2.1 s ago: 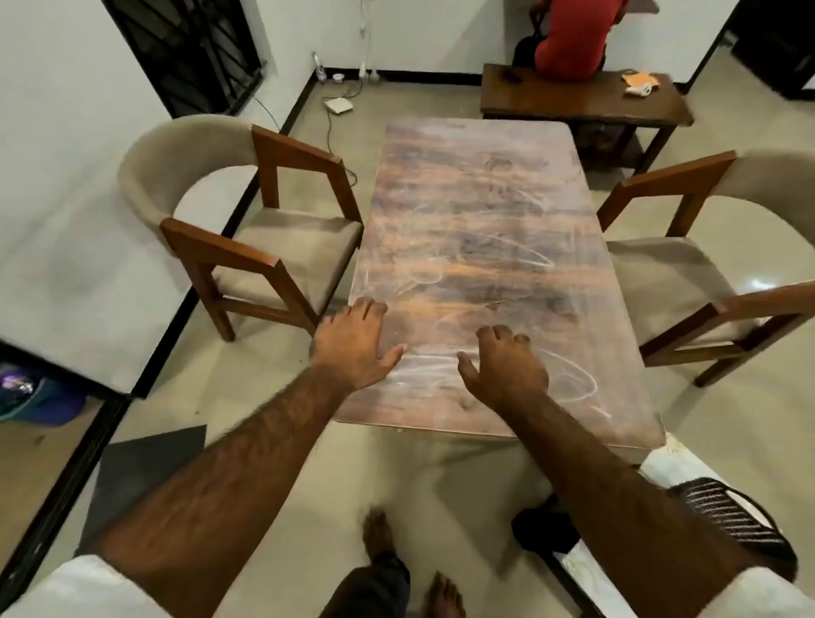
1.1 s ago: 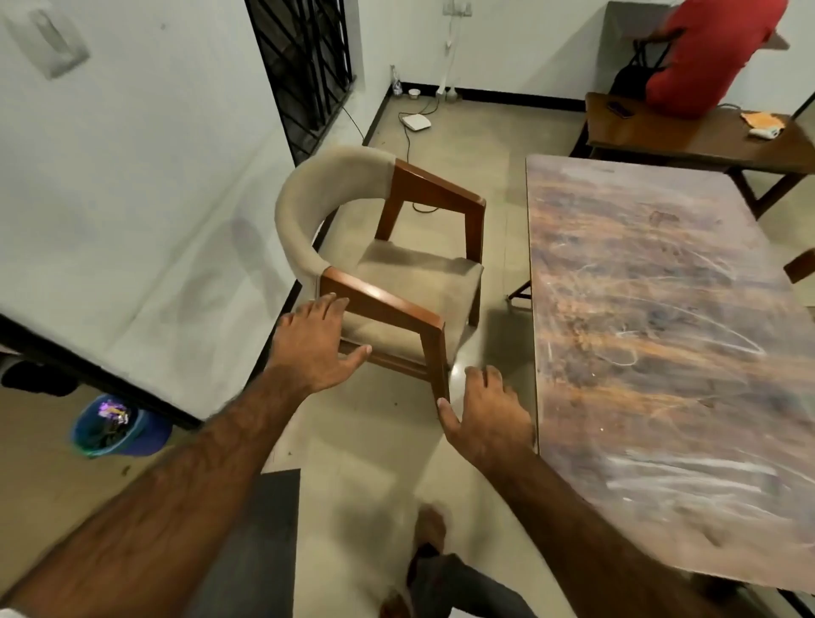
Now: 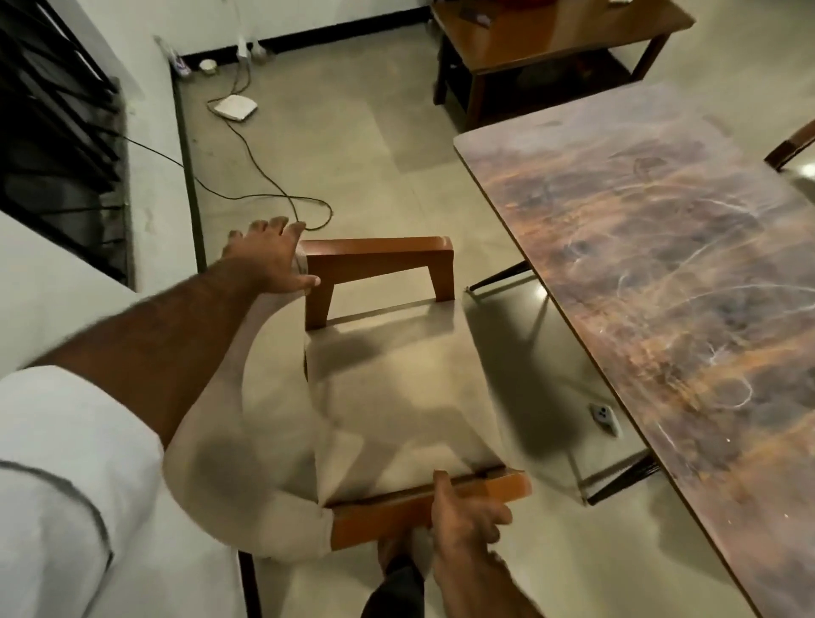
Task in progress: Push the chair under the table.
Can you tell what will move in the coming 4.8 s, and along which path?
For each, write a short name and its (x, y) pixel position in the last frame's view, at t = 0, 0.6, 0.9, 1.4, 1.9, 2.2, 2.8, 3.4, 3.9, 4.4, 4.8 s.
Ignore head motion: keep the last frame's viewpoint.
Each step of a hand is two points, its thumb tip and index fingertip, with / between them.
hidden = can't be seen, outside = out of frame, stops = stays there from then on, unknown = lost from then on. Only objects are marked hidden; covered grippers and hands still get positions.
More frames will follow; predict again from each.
wooden armchair with beige upholstery: (357, 401) (349, 416) (363, 418) (393, 412) (414, 403) (417, 404) (422, 402) outside stops
left hand: (320, 283)/(299, 219) (306, 274)/(283, 248) (315, 278)/(293, 250) (353, 286)/(327, 269) (385, 279)/(358, 262) (390, 280)/(361, 260) (404, 289)/(377, 241) outside unknown

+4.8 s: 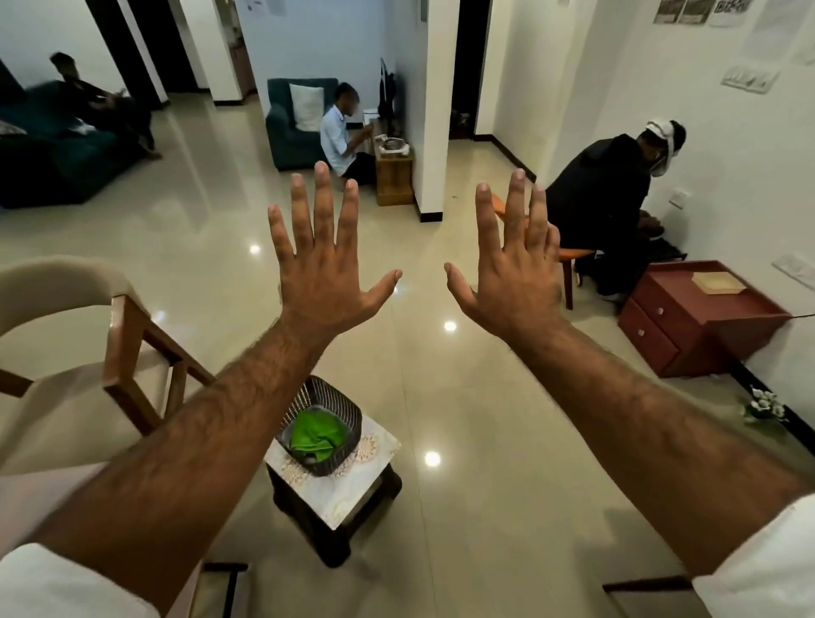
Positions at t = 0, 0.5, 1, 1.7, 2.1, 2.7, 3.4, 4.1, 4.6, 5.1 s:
wooden armchair with beige upholstery: (76, 376) (76, 376) (76, 376) (76, 376) (76, 376) (76, 376) (79, 362) (90, 378) (92, 412) (82, 426)
left hand: (398, 267)/(341, 183) (380, 209)/(331, 163) (277, 218)/(219, 186) (198, 203)/(138, 186) (139, 211)/(76, 195) (18, 226)/outside (90, 334)/(83, 350) (101, 346)/(112, 355) (92, 378)/(95, 394) (75, 395)/(80, 414)
right hand: (450, 262)/(495, 183) (407, 203)/(416, 150) (298, 200)/(289, 156) (208, 185)/(185, 148) (143, 187)/(113, 152) (1, 211)/outside outside outside outside outside

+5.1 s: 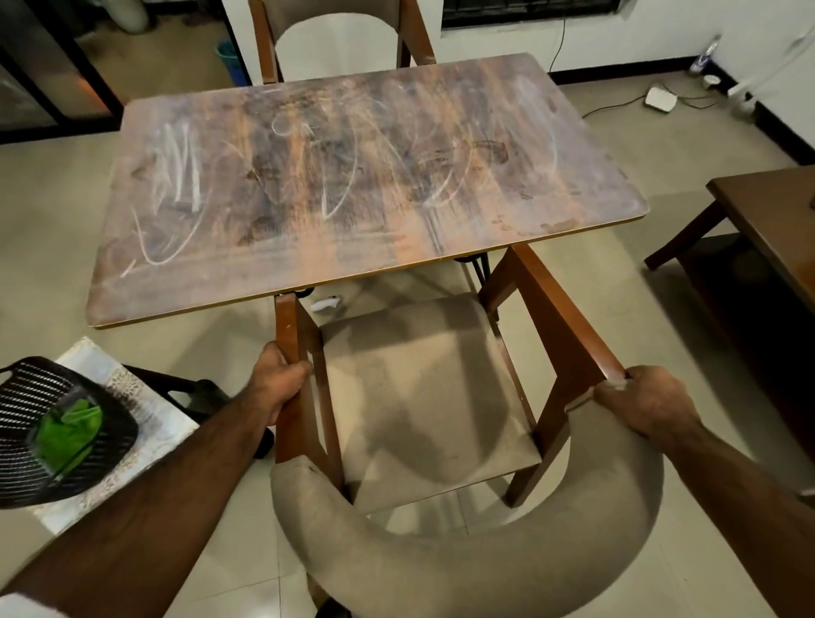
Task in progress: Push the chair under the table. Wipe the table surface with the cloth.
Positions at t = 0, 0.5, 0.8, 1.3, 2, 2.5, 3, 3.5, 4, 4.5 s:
wooden armchair with beige upholstery: (446, 433) (442, 428) (439, 427) (219, 309) stops
left hand: (313, 368)/(294, 347) (312, 367)/(290, 346) (312, 365)/(289, 346) (385, 347)/(329, 269) unknown
right hand: (596, 385)/(618, 391) (595, 385)/(616, 392) (589, 384)/(617, 393) (523, 366)/(597, 295) unknown

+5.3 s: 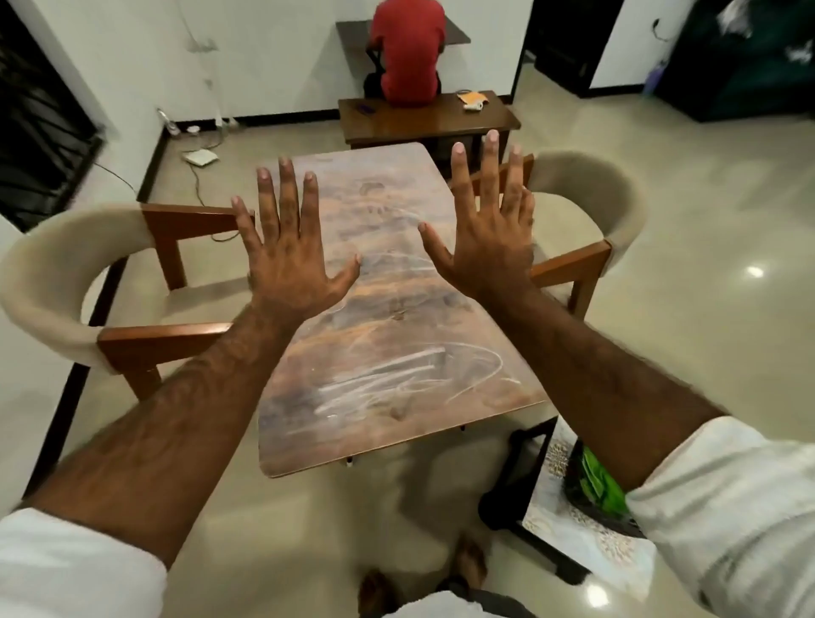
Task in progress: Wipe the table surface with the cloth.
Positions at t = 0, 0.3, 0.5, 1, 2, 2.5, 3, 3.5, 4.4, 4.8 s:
green cloth: (602, 484) (602, 484) (602, 484) (602, 484) (621, 463) (644, 371) (444, 305) (422, 343) (459, 353) (447, 382)
left hand: (359, 253)/(303, 174) (361, 233)/(350, 212) (398, 230)/(391, 235) (604, 317)/(586, 313) (616, 456)/(611, 456) (641, 340)/(629, 340) (426, 301)/(421, 299) (367, 355)/(354, 333) (357, 355)/(352, 333) (358, 356)/(354, 333)
right hand: (424, 218)/(469, 148) (456, 229)/(494, 169) (500, 224)/(516, 202) (639, 309)/(648, 318) (621, 485)/(620, 486) (656, 373)/(660, 351) (469, 308)/(457, 293) (390, 358)/(389, 330) (417, 353)/(430, 331) (413, 393)/(422, 366)

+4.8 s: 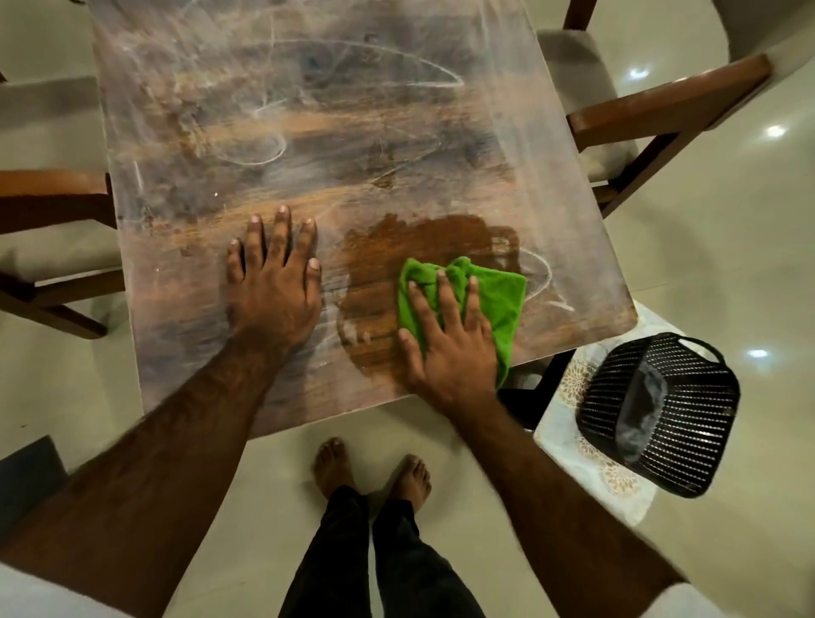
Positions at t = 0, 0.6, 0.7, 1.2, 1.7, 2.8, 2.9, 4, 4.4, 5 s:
green cloth: (462, 310) (463, 262) (486, 277) (554, 237) (597, 232) (526, 268) (537, 302) (427, 257) (354, 351) (266, 333)
left hand: (310, 259)/(300, 213) (385, 254)/(372, 208) (412, 256)/(396, 212) (414, 258)/(399, 211) (419, 257)/(402, 212) (420, 258)/(402, 214) (419, 257)/(402, 213) (309, 239)/(307, 198) (249, 223)/(244, 183) (207, 215)/(232, 200)
right hand: (407, 330)/(423, 282) (403, 277)/(417, 234) (430, 292)/(442, 248) (486, 243)/(502, 202) (542, 227)/(558, 190) (471, 279)/(477, 236) (487, 313)/(493, 270) (379, 245)/(397, 209) (296, 373)/(306, 323) (201, 333)/(220, 288)

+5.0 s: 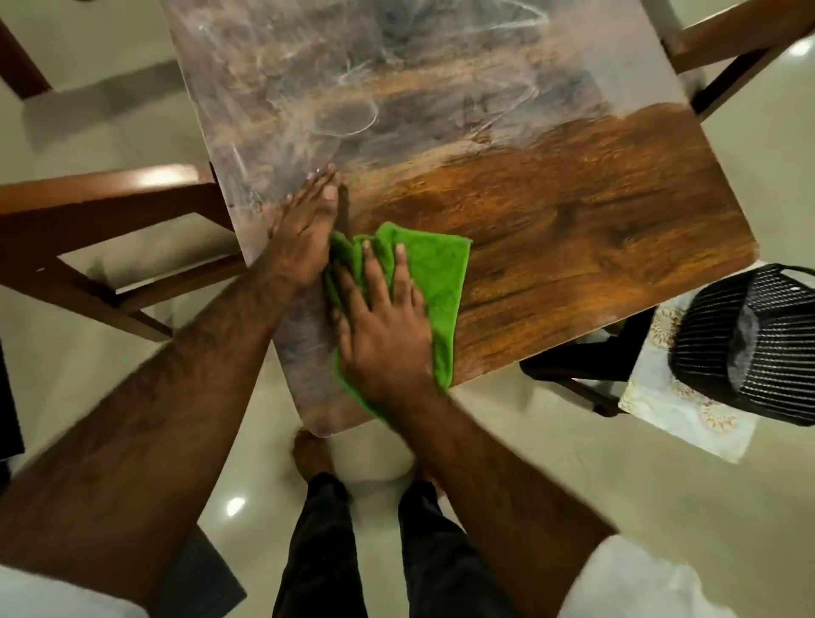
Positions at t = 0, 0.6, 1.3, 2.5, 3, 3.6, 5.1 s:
green cloth: (400, 303) (403, 266) (371, 267) (293, 206) (284, 130) (248, 71) (403, 104)
left hand: (327, 189)/(339, 173) (315, 189)/(333, 173) (268, 167)/(306, 165) (343, 207)/(304, 160) (332, 126)/(302, 84) (292, 63)/(259, 30) (454, 103)/(415, 67)
right hand: (338, 310)/(345, 263) (342, 247)/(363, 206) (313, 247)/(336, 208) (445, 180)/(463, 144) (453, 186)/(465, 147) (457, 187)/(469, 146) (584, 138)/(584, 111)

